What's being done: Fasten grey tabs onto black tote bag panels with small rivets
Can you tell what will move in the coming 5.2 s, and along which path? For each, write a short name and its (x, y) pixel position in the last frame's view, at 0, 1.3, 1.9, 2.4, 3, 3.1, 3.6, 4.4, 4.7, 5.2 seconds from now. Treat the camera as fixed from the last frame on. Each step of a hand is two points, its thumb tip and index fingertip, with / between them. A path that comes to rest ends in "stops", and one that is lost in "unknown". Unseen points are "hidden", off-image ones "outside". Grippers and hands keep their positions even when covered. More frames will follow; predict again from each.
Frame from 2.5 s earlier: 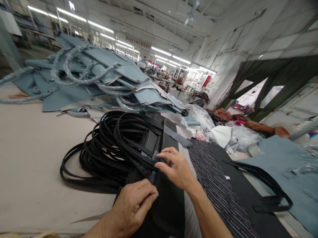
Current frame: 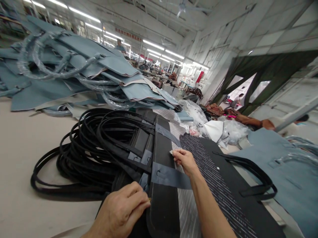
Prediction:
tan tape backing strip: (148, 200) (147, 215) (154, 232) outside outside outside outside (136, 215) (140, 208) outside
black tote bag panel: (171, 169) (219, 176) (227, 194) (227, 194) (227, 194) (227, 194) (227, 194) (227, 194) hidden hidden
black tote bag panel: hidden (177, 192) (177, 192) (170, 189) (168, 184) (168, 184) (168, 184) (171, 179) (234, 197) (227, 196)
left hand: (146, 200)/(145, 208) (145, 222)/(129, 223) outside outside/(151, 215) (145, 206)/(146, 214) (143, 205)/(145, 212) (138, 207)/(142, 214) (136, 217)/(133, 222) (139, 216)/(134, 215) outside
right hand: (172, 151)/(173, 154) (246, 149)/(239, 152) (192, 224)/(187, 215) (154, 229)/outside (175, 168)/(173, 171) (173, 167)/(173, 171) (170, 166)/(175, 165) (171, 188)/(162, 167) (256, 176)/(244, 163) (232, 203)/(228, 196)

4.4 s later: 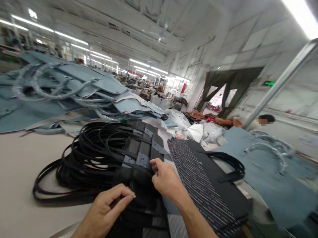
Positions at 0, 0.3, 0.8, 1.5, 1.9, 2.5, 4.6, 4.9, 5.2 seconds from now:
tan tape backing strip: (132, 196) (135, 193) (68, 228) (58, 229) (81, 218) (87, 210) outside outside outside
black tote bag panel: (159, 172) (207, 178) (204, 180) (204, 180) (204, 180) (204, 180) hidden hidden hidden
black tote bag panel: hidden (155, 166) (155, 166) (155, 166) (155, 166) (155, 166) (213, 187) (203, 176) (203, 176)
left hand: (132, 196)/(130, 203) (134, 198)/(130, 201) (149, 203)/(137, 209) (139, 198)/(136, 212) (135, 190)/(138, 195) (131, 191)/(137, 194) (137, 205)/(123, 210) (139, 208)/(124, 210) (130, 205)/(119, 205)
right hand: (158, 176)/(151, 162) (216, 158)/(210, 151) (201, 178)/(199, 175) (151, 184)/(148, 188) (158, 149)/(159, 153) (151, 151)/(155, 152) (222, 166)/(223, 165) (159, 194)/(154, 190) (137, 198)/(133, 205)

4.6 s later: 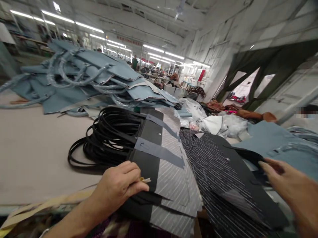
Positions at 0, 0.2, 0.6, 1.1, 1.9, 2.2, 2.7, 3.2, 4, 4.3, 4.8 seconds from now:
tan tape backing strip: (67, 199) (66, 199) (59, 197) (82, 182) (86, 186) (69, 194) (79, 191) (150, 181) (72, 190) (81, 185) (87, 187)
black tote bag panel: (229, 182) (218, 169) (218, 169) (218, 169) (218, 169) (218, 169) (218, 169) hidden hidden hidden hidden
black tote bag panel: (161, 151) (161, 151) (161, 151) (161, 151) (161, 151) (158, 145) (173, 143) (235, 176) (214, 165) stops
left hand: (148, 185)/(135, 187) (149, 188)/(135, 187) (141, 184)/(131, 182) (142, 168)/(142, 175) (138, 165)/(138, 171) (138, 169)/(142, 170) (135, 176)/(135, 182) (151, 188)/(141, 188) (143, 178)/(140, 183) (145, 176)/(143, 187) (144, 170)/(143, 178)
right hand: (245, 162)/(246, 161) (169, 179)/(164, 175) (147, 179)/(144, 185) (157, 153)/(155, 156) (158, 135)/(163, 133) (135, 141)/(138, 137) (164, 125)/(162, 129) (263, 160)/(263, 164) (151, 180)/(144, 182) (160, 150)/(159, 153) (159, 131)/(161, 135)

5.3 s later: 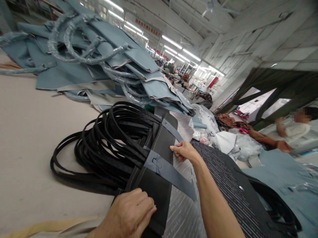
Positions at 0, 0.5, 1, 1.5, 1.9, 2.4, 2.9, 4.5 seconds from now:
tan tape backing strip: (67, 226) (31, 237) outside outside outside outside (77, 216) outside
black tote bag panel: (171, 169) (171, 171) (210, 184) (252, 225) (241, 213) (241, 213) (241, 213) hidden
black tote bag panel: hidden hidden (174, 173) (174, 173) (174, 173) (174, 173) (174, 173) (249, 222)
left hand: (150, 204)/(148, 216) (146, 210)/(149, 216) outside outside outside (155, 216)/(152, 223) (145, 202)/(149, 208) outside
right hand: (169, 149)/(175, 150) (144, 157)/(147, 149) (219, 153)/(217, 157) (293, 219)/(303, 229) outside (172, 181)/(170, 184) (174, 149)/(173, 150) (304, 215)/(309, 226)

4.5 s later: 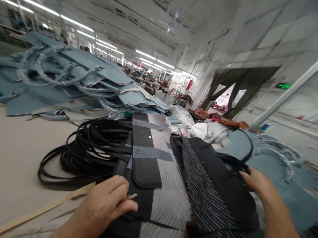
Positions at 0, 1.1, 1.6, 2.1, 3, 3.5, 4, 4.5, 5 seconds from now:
tan tape backing strip: (57, 202) (44, 197) (61, 191) (51, 204) (134, 199) (43, 214) (37, 211) (60, 202) (45, 211)
black tote bag panel: (216, 182) (188, 161) (188, 161) (188, 161) hidden hidden hidden hidden hidden
black tote bag panel: (155, 155) (155, 155) (155, 155) (153, 155) (210, 174) (201, 173) stops
left hand: (138, 204)/(122, 204) (135, 183)/(135, 190) (130, 180)/(131, 185) (129, 183)/(131, 187) (133, 203)/(129, 201) (136, 199)/(125, 206) (130, 187)/(130, 197) (128, 183)/(129, 189) (128, 184)/(129, 189)
right hand: (240, 162)/(244, 169) (150, 150)/(150, 154) (149, 136)/(151, 138) (139, 143)/(141, 141) (235, 158)/(236, 166) (144, 197)/(137, 197) (142, 181)/(138, 186) (154, 146)/(155, 149) (151, 146)/(154, 146)

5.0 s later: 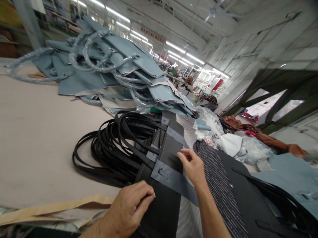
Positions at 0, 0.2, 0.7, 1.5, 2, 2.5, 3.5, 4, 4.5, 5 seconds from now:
tan tape backing strip: (72, 204) (43, 215) (92, 215) (175, 214) (169, 208) (107, 206) (110, 201) (155, 189) (102, 228) (100, 222)
black tote bag panel: (179, 178) (173, 172) (177, 162) (234, 212) (230, 200) (230, 200) (230, 200) (230, 200) hidden hidden
black tote bag panel: hidden hidden hidden (180, 158) (180, 158) (180, 158) (178, 158) (200, 168) (247, 215) outside
left hand: (151, 195)/(152, 202) (149, 204)/(153, 209) unknown
right hand: (177, 153)/(179, 153) (148, 165)/(149, 159) (160, 160)/(160, 158) (289, 214)/(290, 215) (179, 212)/(172, 218) (182, 149)/(181, 151) (162, 146)/(163, 143) (207, 144)/(200, 146) (306, 226)/(305, 227) (173, 232)/(165, 233)

